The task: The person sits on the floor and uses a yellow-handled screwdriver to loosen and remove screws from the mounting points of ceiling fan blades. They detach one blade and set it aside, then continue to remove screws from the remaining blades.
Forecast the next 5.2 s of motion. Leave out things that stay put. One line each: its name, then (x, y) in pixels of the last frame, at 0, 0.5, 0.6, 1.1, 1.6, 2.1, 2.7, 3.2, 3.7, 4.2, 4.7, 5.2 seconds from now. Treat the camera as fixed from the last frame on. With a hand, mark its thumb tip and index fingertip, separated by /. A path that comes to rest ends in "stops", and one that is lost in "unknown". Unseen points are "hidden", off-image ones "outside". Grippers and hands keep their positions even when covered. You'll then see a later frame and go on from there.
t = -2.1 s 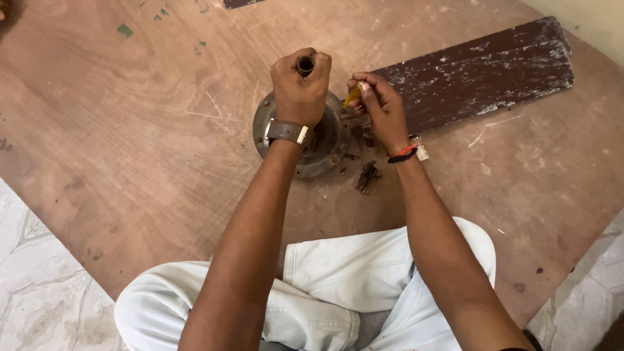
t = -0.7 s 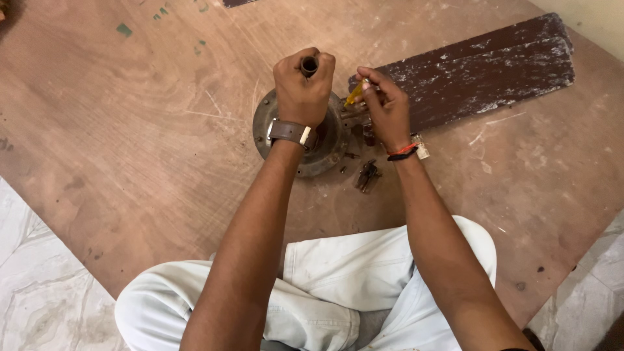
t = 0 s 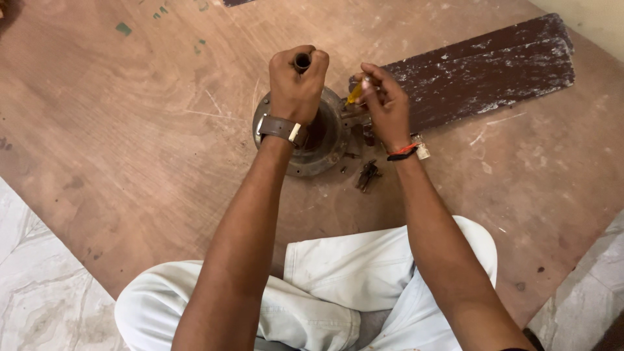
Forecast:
yellow-handled screwdriver: (355, 94) (355, 94) (353, 95) (355, 94) (351, 97) (354, 95) (353, 100) (362, 91) (353, 112) (353, 110) (354, 111) (363, 137)
right hand: (365, 86)/(363, 68) (363, 83)/(362, 66) (358, 86)/(360, 70) (360, 85)/(362, 66) (354, 88)/(354, 70) (361, 86)/(360, 64) (356, 90)/(357, 69) (366, 89)/(374, 60) (344, 110)/(347, 106) (342, 111)/(348, 99) (344, 112)/(349, 101) (354, 143)/(356, 136)

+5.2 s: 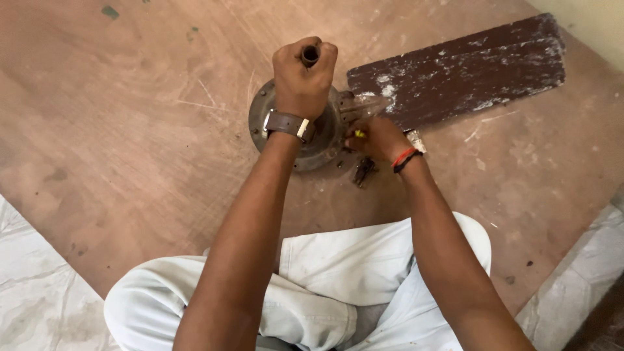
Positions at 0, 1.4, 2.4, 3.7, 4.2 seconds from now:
yellow-handled screwdriver: (359, 134) (381, 114) (357, 104) outside outside
ceiling fan motor with downrod: (299, 121) (306, 121) (261, 111) (253, 89) (240, 72)
brown fan blade: (455, 75) (470, 75) (428, 68) (449, 59) (449, 59)
left hand: (327, 40)/(316, 68) (317, 47)/(306, 75) (242, 62)/(245, 92) (272, 89)/(269, 117) (268, 78)/(260, 101)
right hand: (350, 139)/(352, 132) (370, 114)/(375, 107) (342, 102)/(342, 94) outside (275, 12)/outside

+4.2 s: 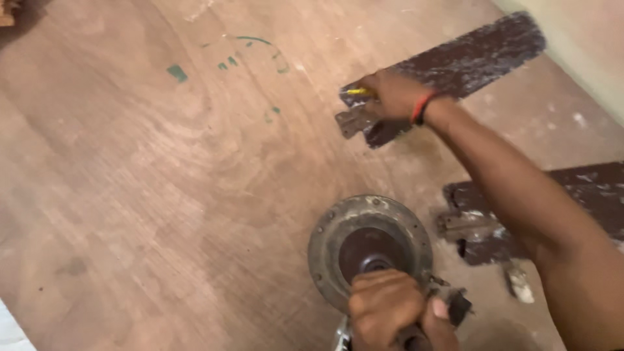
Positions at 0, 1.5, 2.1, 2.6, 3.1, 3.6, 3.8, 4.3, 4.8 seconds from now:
yellow-handled screwdriver: (357, 92) (468, 284) (504, 290) (475, 343) (516, 339) (454, 316) (443, 328) (472, 322) (456, 320)
ceiling fan motor with downrod: (371, 258) outside outside outside outside outside outside outside outside
brown fan blade: (447, 74) outside outside outside stops
left hand: (429, 300)/(406, 325) (392, 310)/(379, 335) (481, 314)/(447, 338) (519, 326)/(446, 312) (530, 334)/(470, 314) (510, 301)/(489, 289) (506, 307)/(496, 297) (503, 317)/(479, 298) (558, 350)/(527, 311)
right hand: (365, 109)/(357, 87) (489, 287)/(493, 255) (504, 305)/(523, 260) outside/(474, 332) (502, 343)/(504, 326) (457, 329)/(457, 313) (452, 336)/(442, 319) (459, 328)/(465, 315) (444, 330)/(442, 318)

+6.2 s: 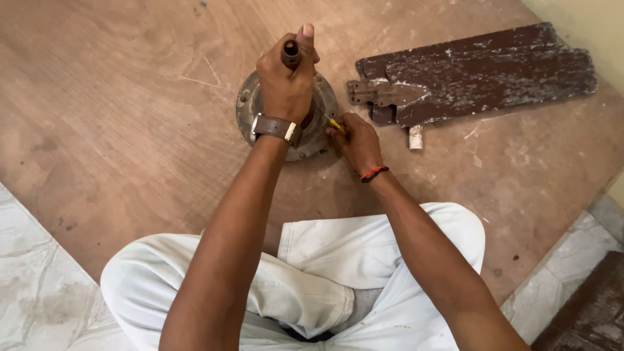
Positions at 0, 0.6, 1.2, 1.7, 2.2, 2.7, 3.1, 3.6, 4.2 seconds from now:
yellow-handled screwdriver: (335, 124) (339, 123) (362, 114) (367, 107) (350, 117) (345, 119) (346, 119) (340, 124) (339, 122)
left hand: (310, 29)/(311, 60) (301, 29)/(307, 58) (303, 26)/(307, 56) (300, 28)/(304, 57) (300, 27)/(301, 59) (298, 29)/(301, 61) (297, 28)/(298, 61) (297, 28)/(294, 64) (295, 28)/(294, 64)
right hand: (328, 130)/(340, 127) (329, 131)/(337, 121) (363, 124)/(363, 102) (373, 106)/(380, 89) (355, 115)/(356, 90) (353, 121)/(350, 89) (354, 122)/(348, 91) (344, 124)/(347, 91) (354, 125)/(345, 100)

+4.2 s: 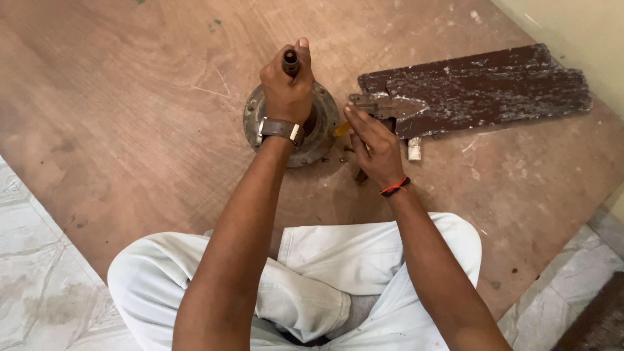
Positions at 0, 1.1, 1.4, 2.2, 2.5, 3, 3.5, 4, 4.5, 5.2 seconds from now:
right hand: (356, 133)/(349, 108) (349, 128)/(346, 116) (347, 131)/(344, 113) (350, 128)/(346, 115) (348, 128)/(346, 118) (346, 131)/(346, 122) (348, 133)/(343, 121) (348, 130)/(344, 116) (351, 128)/(347, 116) (344, 130)/(342, 119)

